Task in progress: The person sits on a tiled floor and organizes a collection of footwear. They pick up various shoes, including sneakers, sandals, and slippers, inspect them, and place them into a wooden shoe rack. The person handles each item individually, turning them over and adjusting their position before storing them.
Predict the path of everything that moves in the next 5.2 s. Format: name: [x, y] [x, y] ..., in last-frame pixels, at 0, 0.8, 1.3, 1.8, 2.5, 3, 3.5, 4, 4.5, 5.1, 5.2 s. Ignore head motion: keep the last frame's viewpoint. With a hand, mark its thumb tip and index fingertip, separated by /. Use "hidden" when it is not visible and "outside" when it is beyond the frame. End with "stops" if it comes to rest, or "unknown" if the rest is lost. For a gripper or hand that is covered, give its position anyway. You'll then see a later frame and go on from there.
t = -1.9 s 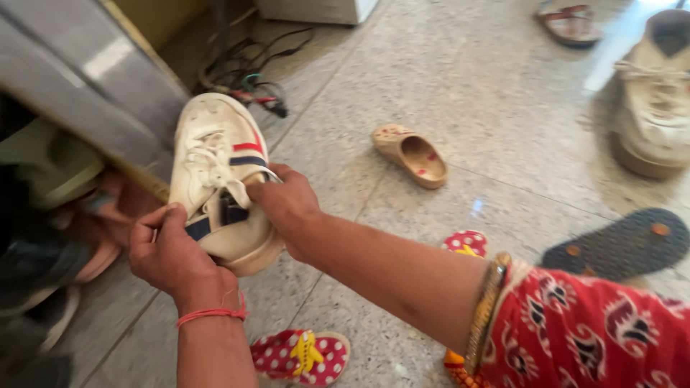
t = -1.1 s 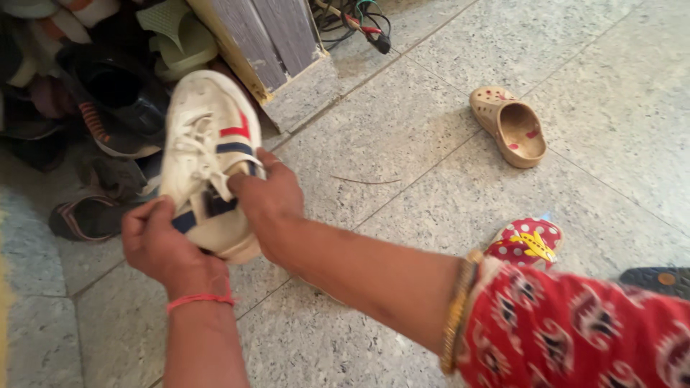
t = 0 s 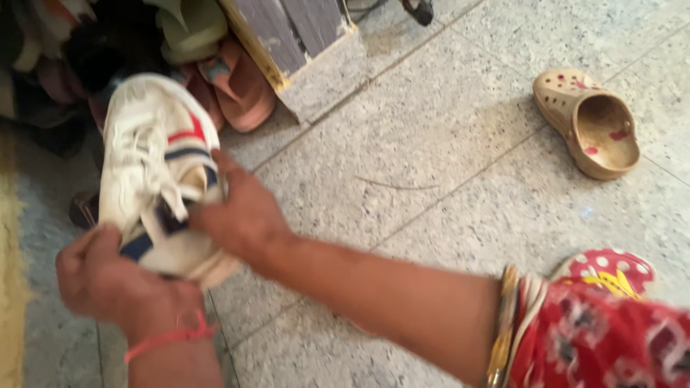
white sneaker with red and navy stripes: [162, 178] [39, 123] outside [50, 95] [100, 117] [101, 100] [100, 80] [98, 129] [116, 121] [117, 159] [123, 164]
left hand: [112, 231]/[102, 230] [33, 180]/[41, 182] outside [32, 134]/[35, 137] [56, 135]/[56, 133] [36, 128]/[61, 138] [87, 117]/[110, 104] [73, 159]/[49, 157] [109, 131]/[72, 143] [109, 190]/[91, 181] [112, 197]/[89, 190]
right hand: [196, 218]/[221, 152] [133, 123]/[128, 92] [66, 87]/[96, 38] [70, 153]/[88, 71] [124, 156]/[97, 91] [112, 134]/[96, 71] [117, 136]/[74, 93] [151, 147]/[116, 117] [151, 149]/[124, 116] [166, 146]/[134, 130] [181, 138]/[134, 124]

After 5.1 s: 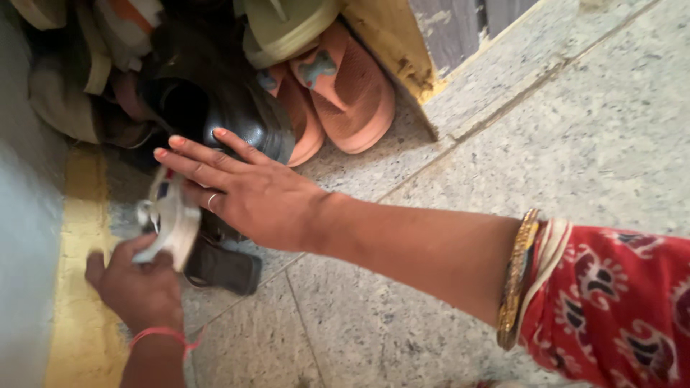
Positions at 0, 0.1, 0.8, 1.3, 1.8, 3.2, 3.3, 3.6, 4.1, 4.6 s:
dark sandal with pink-trimmed strap: [219, 267] [219, 267] [187, 265] [207, 266] [204, 264] [186, 192] [190, 192] [195, 193] [208, 217] hidden
left hand: [173, 250]/[149, 240] [178, 254]/[150, 248] [237, 239]/[210, 227] [261, 260]/[222, 264] [243, 262]/[205, 276] [226, 225]/[189, 206] [231, 221]/[187, 203] [234, 216]/[196, 210] [273, 160]/[213, 158] [548, 65]/[488, 29]
right hand: [236, 204]/[186, 185] [256, 186]/[185, 174] [290, 197]/[203, 169] [297, 224]/[228, 196] [305, 222]/[262, 186] [297, 226]/[243, 189] [297, 228]/[246, 190] [304, 221]/[251, 183] [374, 173]/[331, 112] [669, 39]/outside

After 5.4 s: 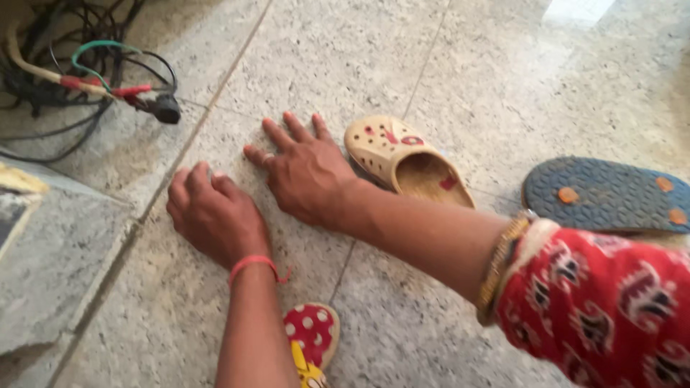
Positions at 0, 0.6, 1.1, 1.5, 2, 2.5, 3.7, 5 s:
white sneaker with red and navy stripes: hidden outside outside outside outside outside [400, 118] [301, 216]
left hand: [217, 179]/[205, 168] [252, 184]/[233, 174] [345, 99]/[329, 111] [392, 68]/[365, 70] outside outside [288, 140]/[273, 137] [267, 218]/[225, 197]
right hand: [274, 178]/[249, 147] [324, 194]/[335, 192] [398, 105]/[391, 94] [465, 75]/[447, 67] outside outside [380, 158]/[357, 137] [308, 183]/[293, 120]

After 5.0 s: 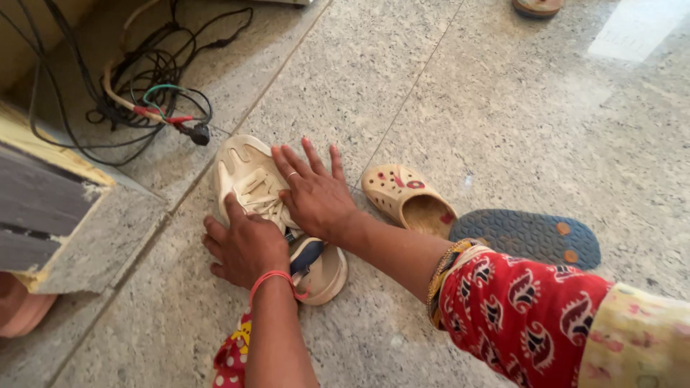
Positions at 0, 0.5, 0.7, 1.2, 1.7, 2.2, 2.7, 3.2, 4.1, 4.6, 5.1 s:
white sneaker with red and navy stripes: [275, 216] [275, 222] [274, 222] [267, 224] [268, 219] [279, 231] [280, 235] [279, 235] [272, 225] [248, 224] [224, 271]
left hand: [252, 215]/[226, 196] [247, 219]/[211, 215] [245, 214]/[211, 212] [233, 217]/[229, 224] [243, 223]/[227, 217] [256, 234]/[233, 229] [255, 242]/[230, 238] [257, 243]/[233, 238] [247, 230]/[229, 222] [224, 226]/[213, 218] [191, 277]/[177, 270]
right hand: [283, 193]/[278, 148] [285, 200]/[282, 157] [283, 200]/[280, 160] [272, 194]/[293, 161] [286, 200]/[295, 165] [301, 210]/[302, 182] [295, 216]/[302, 190] [295, 217]/[304, 191] [290, 208]/[300, 185] [251, 214]/[277, 181] [244, 251]/[246, 217]

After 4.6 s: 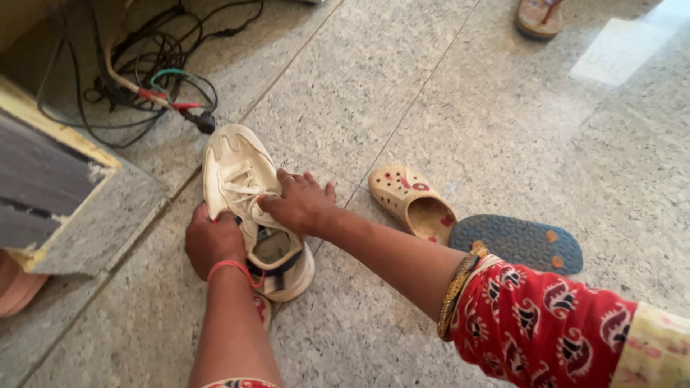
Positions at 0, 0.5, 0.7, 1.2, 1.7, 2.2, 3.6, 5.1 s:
white sneaker with red and navy stripes: [252, 210] [227, 256] [216, 281] [187, 331] [175, 338] [181, 338] [173, 356] outside
left hand: [227, 211]/[215, 202] [193, 261]/[177, 254] [181, 297]/[151, 297] [154, 347]/[118, 335] [145, 341]/[118, 340] [153, 337]/[121, 337] [146, 366]/[106, 347] outside
right hand: [257, 200]/[282, 169] [249, 236]/[250, 203] [237, 262]/[233, 227] [216, 304]/[199, 273] [205, 309]/[193, 281] [215, 314]/[199, 284] [202, 336]/[193, 299] outside/[120, 370]

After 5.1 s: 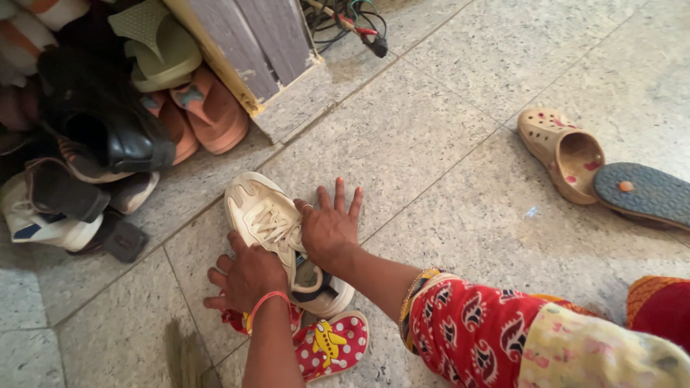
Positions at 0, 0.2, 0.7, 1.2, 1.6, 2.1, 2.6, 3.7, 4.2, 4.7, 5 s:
white sneaker with red and navy stripes: [282, 239] [277, 237] [278, 240] [276, 240] [276, 244] [277, 241] [278, 240] [242, 216] [188, 196] [220, 167] [196, 179]
left hand: [255, 246]/[232, 235] [251, 245]/[228, 233] [253, 245]/[231, 233] [252, 247]/[229, 236] [249, 249]/[226, 237] [250, 247]/[227, 235] [250, 246]/[227, 234] [206, 233]/[206, 222] [155, 214]/[174, 202] [187, 187]/[213, 186] [196, 225]/[194, 213]
right hand: [308, 219]/[298, 201] [306, 221]/[297, 199] [304, 221]/[295, 200] [303, 219]/[294, 198] [302, 222]/[293, 203] [301, 219]/[295, 203] [301, 218]/[295, 201] [265, 181]/[268, 183] [191, 216]/[208, 196] [246, 175]/[241, 164] [217, 191]/[218, 177]

